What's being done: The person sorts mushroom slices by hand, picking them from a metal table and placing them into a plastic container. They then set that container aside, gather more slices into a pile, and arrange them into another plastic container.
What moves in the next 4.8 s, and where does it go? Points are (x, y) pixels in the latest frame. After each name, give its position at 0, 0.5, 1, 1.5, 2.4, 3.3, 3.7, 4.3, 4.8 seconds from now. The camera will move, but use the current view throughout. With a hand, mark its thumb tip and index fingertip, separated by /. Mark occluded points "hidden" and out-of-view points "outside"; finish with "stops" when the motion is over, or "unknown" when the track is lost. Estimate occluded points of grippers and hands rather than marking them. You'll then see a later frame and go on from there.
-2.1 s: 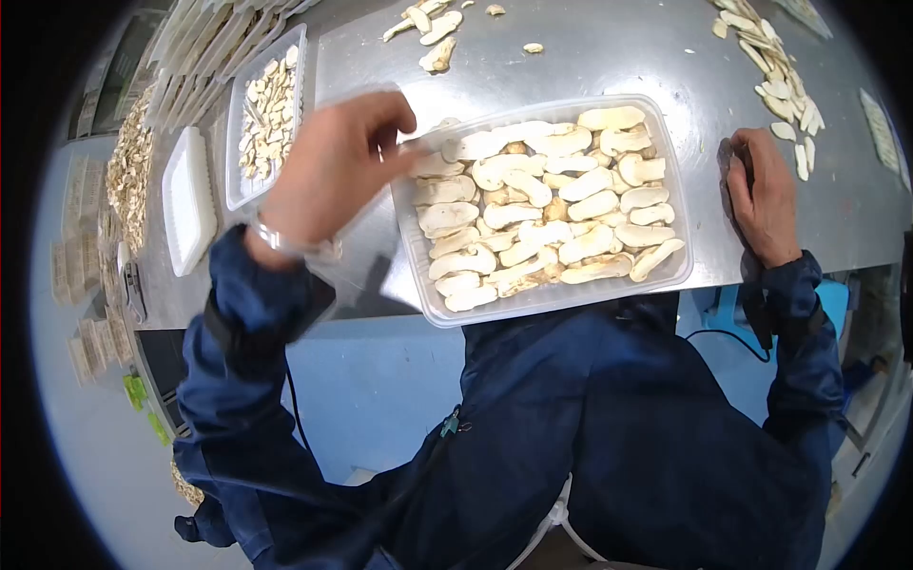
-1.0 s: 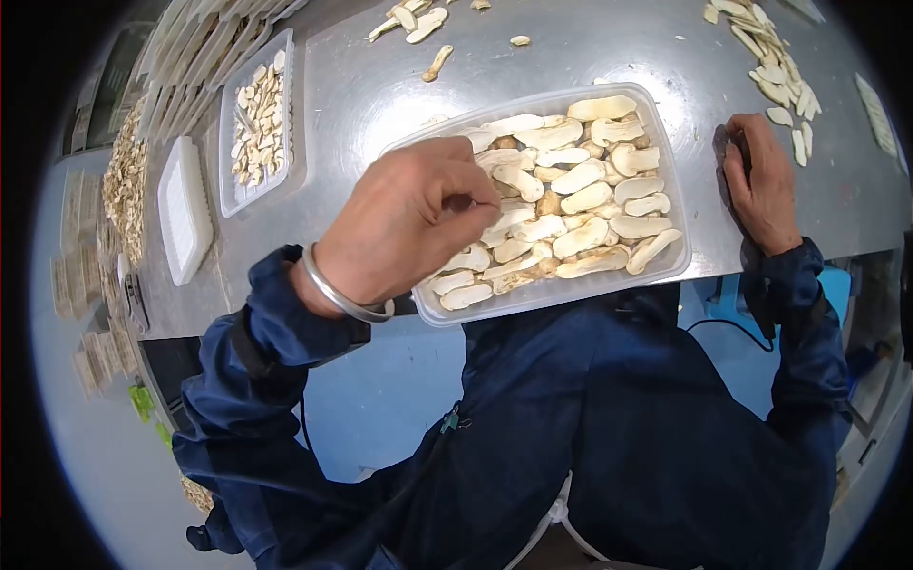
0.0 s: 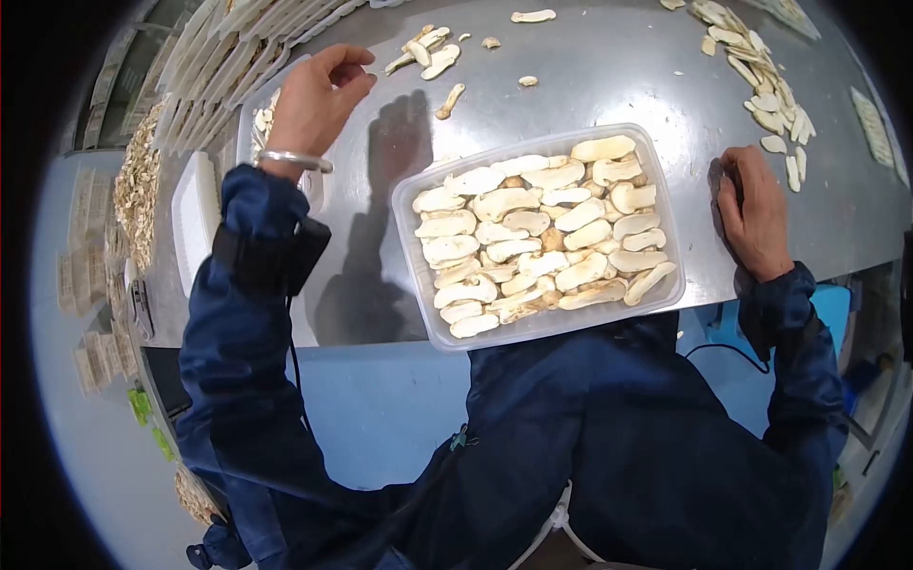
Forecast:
small pale mushroom slice: (401, 63) (404, 60) (517, 250) (527, 279) (544, 263) stops
long white mushroom slice: (534, 16) (534, 16) (534, 16) (534, 16) (541, 20) (552, 193) stops
left hand: (368, 79)/(365, 64) (399, 68)/(389, 60) (488, 256)/(496, 245) (509, 274)/(497, 264) (525, 25)/(516, 19) (530, 198)/(533, 180) (376, 75)/(379, 69) (439, 114)/(426, 106) (446, 117)/(444, 104)
right hand: (730, 180)/(729, 163) (732, 183)/(730, 161) (728, 180)/(728, 161) (731, 181)/(730, 164) (761, 242)/(764, 218) stops

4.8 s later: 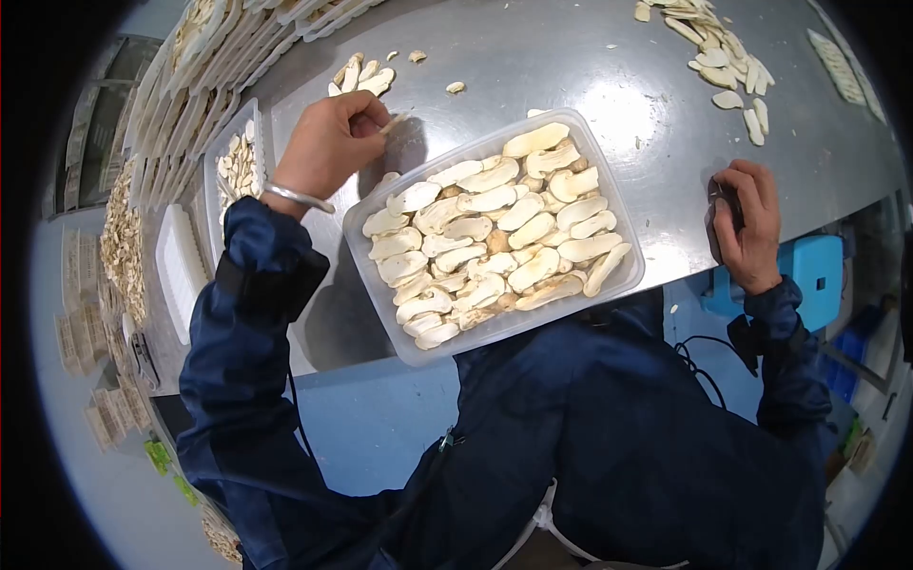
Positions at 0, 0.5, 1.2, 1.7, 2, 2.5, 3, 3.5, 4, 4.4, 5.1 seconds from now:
thin brown-edged mushroom slice: (392, 123) (427, 130) (487, 147) (480, 154) stops
broad cream mushroom slice: (377, 81) (377, 81) (377, 81) (377, 81) (374, 83) (355, 135) (372, 220) stops
oval white mushroom slice: (335, 90) (335, 90) (335, 90) (335, 90) (335, 90) (335, 90) (335, 90) (334, 96) (349, 175) (391, 228) (384, 231)
left hand: (380, 139)/(376, 127) (473, 154)/(469, 147) (451, 154)/(481, 135) (351, 93)/(358, 81) (368, 99)/(355, 92) (344, 136)/(338, 137) (356, 218)/(347, 215) (323, 100)/(335, 83) (328, 180)/(329, 178) (365, 232)/(361, 232) (368, 175)/(363, 170)

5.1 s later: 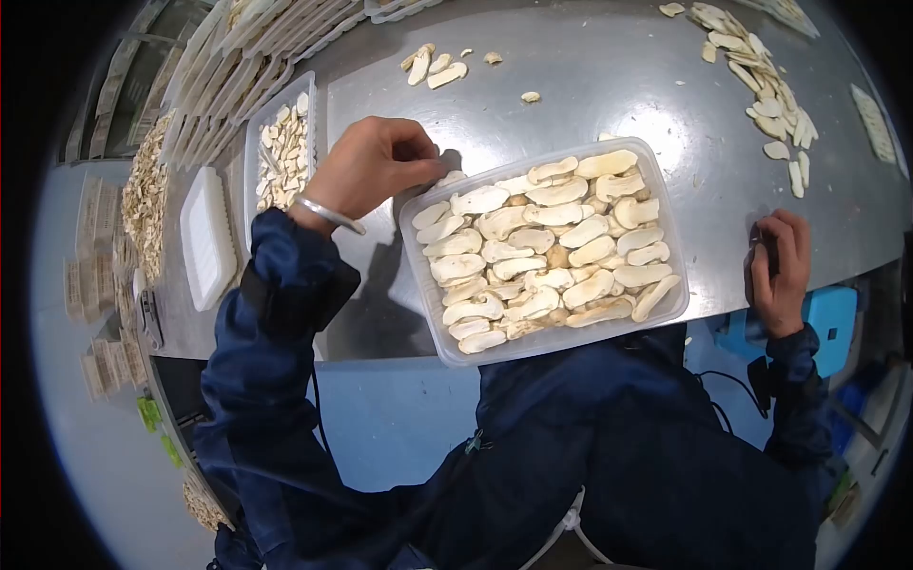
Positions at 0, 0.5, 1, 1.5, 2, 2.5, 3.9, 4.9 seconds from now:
curved cream mushroom slice: (448, 178) (424, 136) (420, 127) (542, 245) (552, 250) (556, 263) stops
left hand: (434, 169)/(427, 163) (425, 125)/(422, 121) (420, 140)/(407, 146) (516, 249)/(513, 247) (526, 249)/(516, 241) (404, 156)/(400, 146) (559, 254)/(575, 242) (562, 130)/(569, 128)
right hand: (767, 251)/(767, 225) (768, 250)/(767, 225) (765, 249)/(766, 225) (765, 249)/(766, 225) (766, 249)/(767, 227) (765, 250)/(767, 226) (766, 250)/(768, 228) (726, 282)/(730, 218)

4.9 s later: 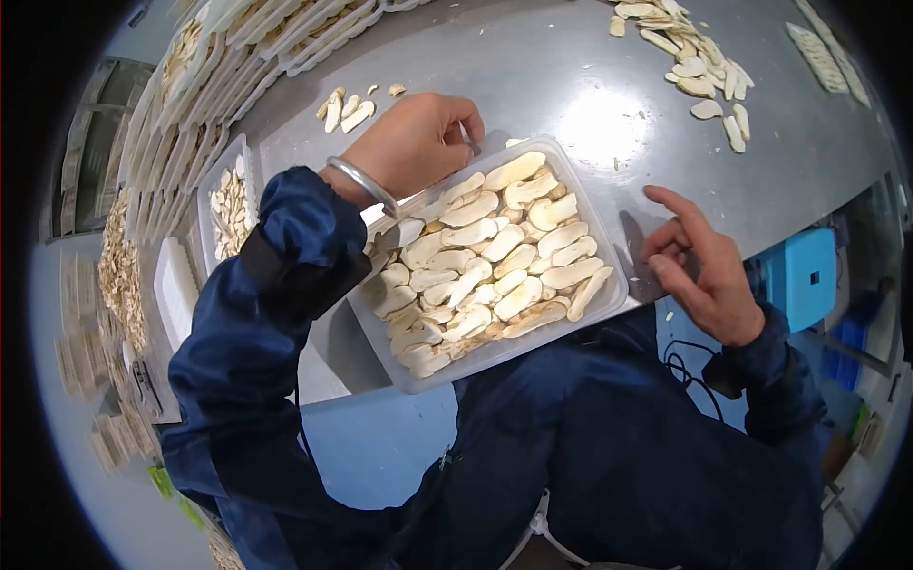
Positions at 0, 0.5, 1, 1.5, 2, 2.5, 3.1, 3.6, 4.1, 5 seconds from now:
clear plastic container of mushroom slices: (485, 264) (491, 275) (496, 265) (498, 200) stops
wide white mushroom slice: (514, 142) (514, 142) (489, 102) (510, 166) (483, 187) (468, 236) (479, 277) (486, 272) (479, 274) (479, 274)
oblong cream mushroom slice: (358, 115) (358, 115) (358, 115) (358, 115) (358, 115) (358, 115) (358, 115) (358, 115) (358, 115) (363, 194)
left hand: (461, 150)/(470, 145) (484, 154)/(488, 147) (474, 108)/(463, 104) (486, 157)/(470, 162) (454, 185)/(441, 190) (450, 233)/(440, 236) (458, 268)/(447, 262) (475, 268)/(464, 258) (331, 126)/(326, 118) (332, 208)/(336, 198)
right hand: (660, 263)/(651, 197) (624, 264)/(612, 198) (625, 255)/(613, 191) (637, 198)/(624, 148) (657, 250)/(629, 225) (669, 245)/(639, 216) (671, 236)/(652, 216) stops

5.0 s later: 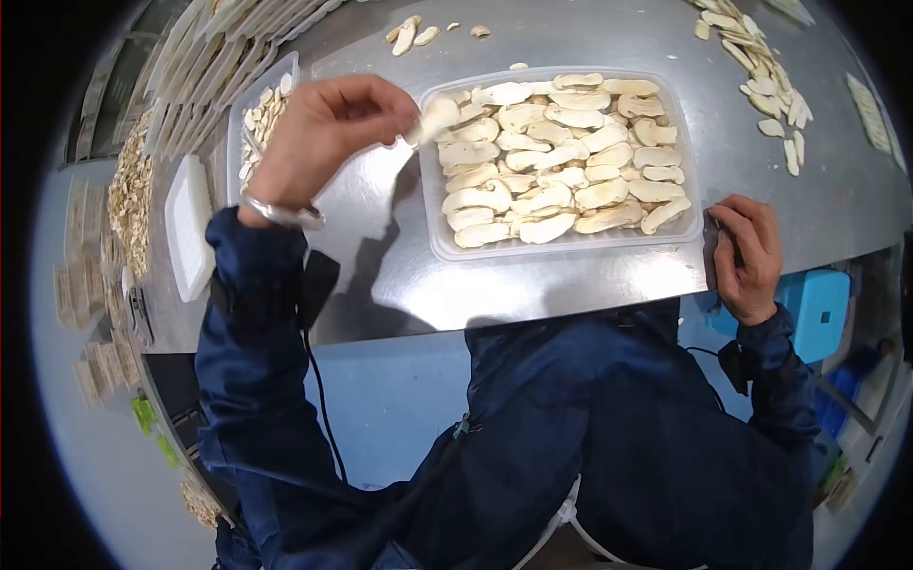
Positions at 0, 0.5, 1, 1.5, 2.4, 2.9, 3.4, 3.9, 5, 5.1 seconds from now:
oblong cream mushroom slice: (432, 123) (472, 149) (467, 136) (467, 136) hidden hidden hidden hidden hidden hidden
slender white mushroom slice: (404, 38) (404, 38) (404, 38) (405, 33) (455, 136) (467, 138) stops
narrow mushroom slice with round cap: (395, 31) (395, 31) (395, 31) (395, 31) (395, 31) (395, 31) (404, 21) (403, 14) (649, 142) (593, 83)
left hand: (404, 124)/(411, 116) (447, 168)/(447, 156) (372, 60)/(371, 53) (402, 45)/(383, 46) (427, 135)/(423, 142) (432, 126)/(424, 126) (389, 31)/(385, 18) (393, 28)/(385, 21) (585, 143)/(611, 127) (543, 90)/(561, 69)

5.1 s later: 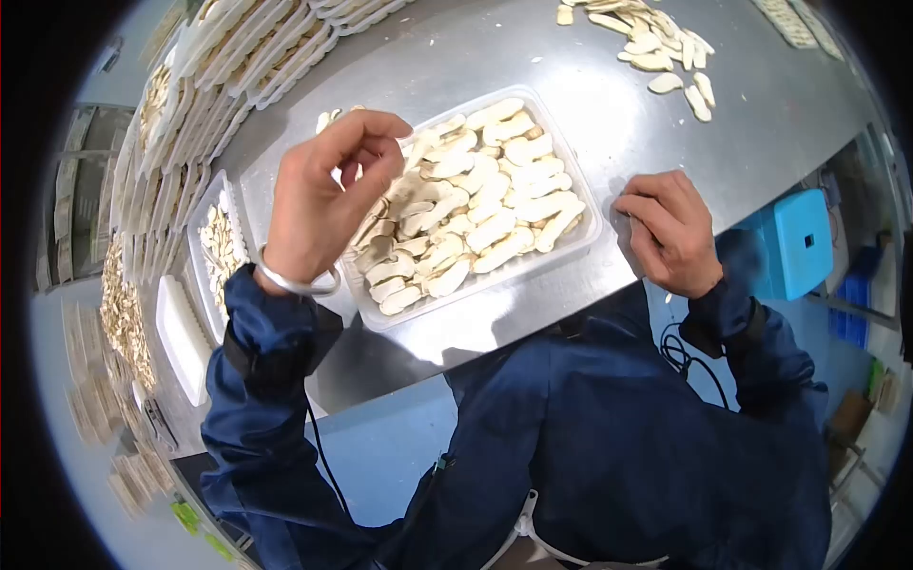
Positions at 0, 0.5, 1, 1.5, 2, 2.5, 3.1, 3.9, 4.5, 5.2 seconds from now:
narrow mushroom slice with round cap: (417, 148) (375, 93) (346, 134) (357, 137) (391, 91) (325, 201) (354, 228) (361, 232) stops
left hand: (393, 165)/(401, 139) (347, 108)/(354, 84) (316, 148)/(324, 125) (329, 148)/(334, 126) (360, 101)/(372, 77) (303, 219)/(299, 198) (334, 247)/(329, 228) (328, 241)/(342, 217) (334, 237)/(344, 216) (320, 122)/(309, 121)

